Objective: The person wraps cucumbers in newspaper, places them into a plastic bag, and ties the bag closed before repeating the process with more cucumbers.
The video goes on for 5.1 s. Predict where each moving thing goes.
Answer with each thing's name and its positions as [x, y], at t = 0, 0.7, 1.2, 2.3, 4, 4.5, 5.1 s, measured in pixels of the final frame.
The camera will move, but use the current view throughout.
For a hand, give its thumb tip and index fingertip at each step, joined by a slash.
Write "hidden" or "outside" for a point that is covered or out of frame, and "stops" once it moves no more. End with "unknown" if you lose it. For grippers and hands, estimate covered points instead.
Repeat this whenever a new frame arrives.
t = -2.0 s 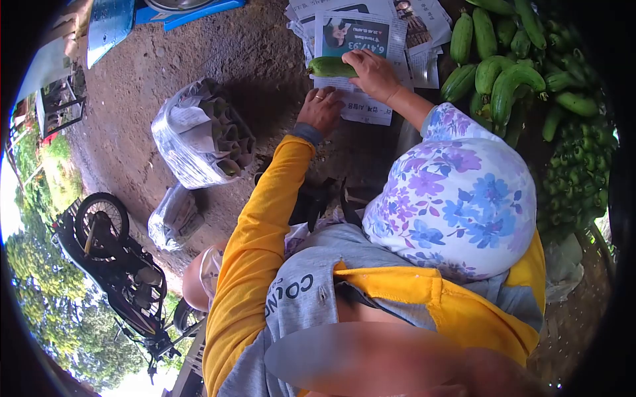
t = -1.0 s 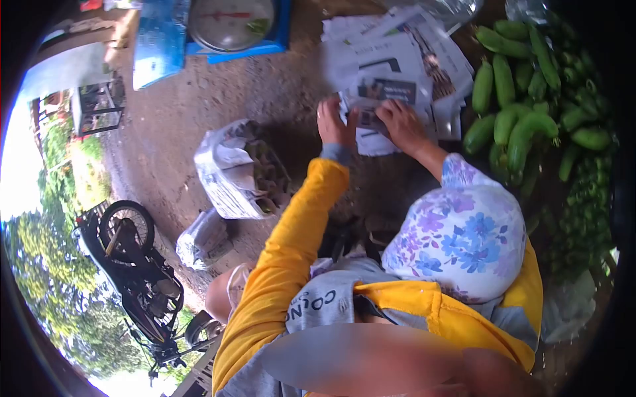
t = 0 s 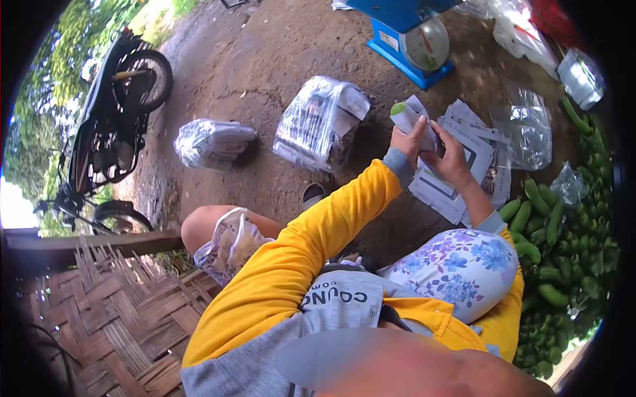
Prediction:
newspaper sheet with teal picture: [415, 123] [347, 139] [338, 133] hidden hidden hidden hidden
clear plastic bag of wrapped cucumbers: [320, 124] [313, 118] [310, 123] [309, 117] outside outside outside
left hand: [422, 117]/[420, 117] [309, 124]/[311, 123] [310, 124]/[310, 124] [288, 145]/[288, 146] [287, 16]/[291, 8] outside outside/[317, 1]
right hand: [425, 153]/[433, 121] [347, 149]/[341, 129] [328, 144]/[329, 124] [318, 127]/[321, 113] outside outside outside

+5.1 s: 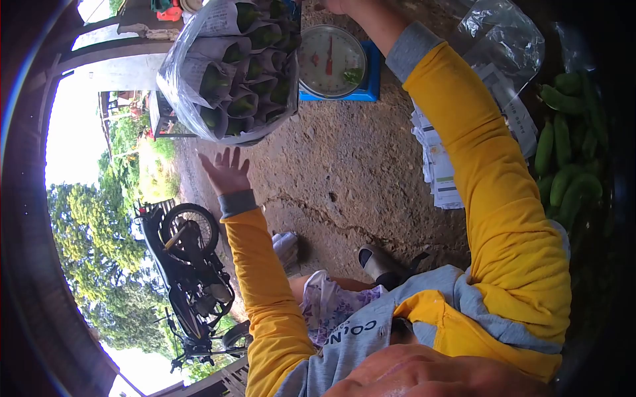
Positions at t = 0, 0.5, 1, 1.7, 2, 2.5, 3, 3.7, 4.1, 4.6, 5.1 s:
clear plastic bag of wrapped cucumbers: [232, 69] [237, 65] [241, 72] [357, 180] [386, 179] [358, 196] [362, 188] [362, 195] [368, 192] [358, 193] [365, 195]
left hand: [197, 156]/[218, 151] [182, 80]/[163, 78] [167, 54]/[173, 62] [255, 311]/[264, 312] [311, 224]/[316, 222] [305, 218]/[309, 221] [301, 216]/[303, 219] [292, 199]/[298, 193] [285, 201]/[295, 196] [277, 205]/[283, 200] [272, 208]/[278, 202]
right hand: outside [325, 48]/[316, 56] [313, 73]/[281, 88] [402, 180]/[377, 172] [429, 190]/[425, 182] [321, 258]/[310, 255] [317, 233]/[317, 230] [303, 219]/[293, 216] [311, 200]/[307, 196] [316, 214]/[311, 204] [314, 202]/[314, 193]

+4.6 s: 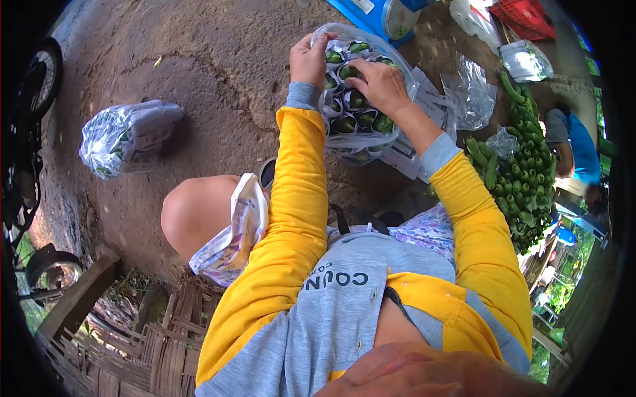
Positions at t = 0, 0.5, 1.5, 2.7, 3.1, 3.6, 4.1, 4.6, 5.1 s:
clear plastic bag of wrapped cucumbers: [364, 95] [376, 101] [378, 106] [338, 108] [358, 106] [385, 98] [369, 105] [364, 99] [371, 100]
left hand: [325, 34]/[335, 38] [346, 31]/[356, 35] [372, 35]/[381, 37] [378, 35]/[380, 35] [430, 56]/[428, 57] [370, 48]/[344, 38] [354, 104]/[319, 93] [336, 91]/[312, 74] [322, 65]/[322, 66]
right hand: [351, 78]/[355, 66] [361, 68]/[365, 61] [379, 80]/[381, 68] [353, 115]/[350, 88] [365, 119]/[356, 102] [334, 101]/[330, 84] [390, 81]/[396, 69] [394, 78]/[399, 69] [422, 92]/[415, 88]

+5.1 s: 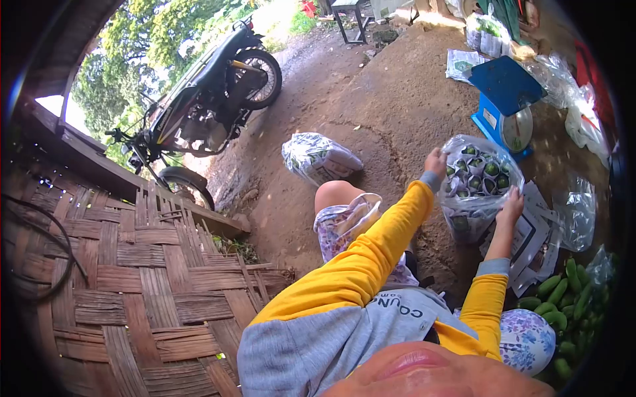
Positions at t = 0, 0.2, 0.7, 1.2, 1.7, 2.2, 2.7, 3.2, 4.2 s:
clear plastic bag of wrapped cucumbers: [477, 187] [481, 188] [464, 197] [460, 201] [458, 190] [454, 197] stops
left hand: [447, 153]/[448, 155] [448, 150]/[451, 152] [424, 169]/[427, 172] [412, 184]/[413, 183] [421, 157]/[436, 152] [435, 153]/[446, 160] [447, 157]/[456, 164] [465, 175]/[464, 181] [459, 173]/[463, 182]
right hand: [515, 185]/[513, 184] [523, 175]/[519, 171] [518, 194]/[517, 187] [524, 217]/[524, 211] [497, 174]/[494, 162] [454, 186]/[460, 182] [472, 177]/[467, 175] [474, 175]/[478, 167] [460, 175]/[463, 166]

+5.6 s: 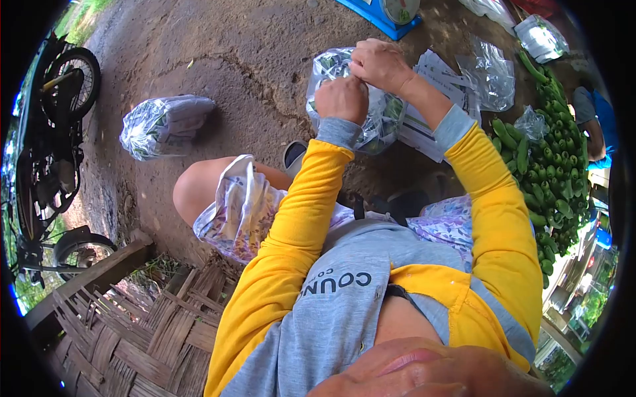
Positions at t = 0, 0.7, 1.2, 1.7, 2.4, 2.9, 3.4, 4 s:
left hand: [363, 80]/[352, 91] [357, 97]/[346, 98] [353, 90]/[350, 93] [335, 80]/[333, 84] [322, 80]/[327, 85] [341, 86]/[346, 95] [359, 115]/[352, 121] [337, 87]/[340, 96]
right hand: [353, 60]/[361, 59] [352, 54]/[360, 53] [357, 67]/[358, 66] [356, 57]/[363, 58] [367, 67]/[373, 62] [362, 48]/[356, 45] [358, 34]/[367, 30] [359, 30]/[358, 35]

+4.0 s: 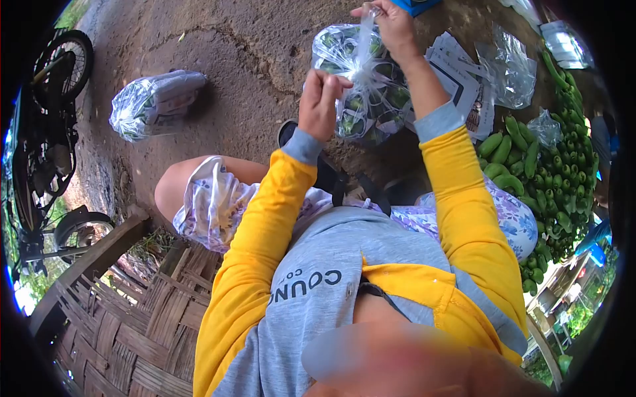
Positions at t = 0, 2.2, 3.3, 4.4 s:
clear plastic bag of wrapped cucumbers: [362, 83] [341, 83] [339, 85] [332, 93]
left hand: [333, 75]/[336, 84] [273, 71]/[283, 86] [306, 58]/[314, 54] [317, 65]/[329, 65]
right hand: [365, 7]/[364, 12] outside [363, 69]/[359, 63] [335, 66]/[348, 65]

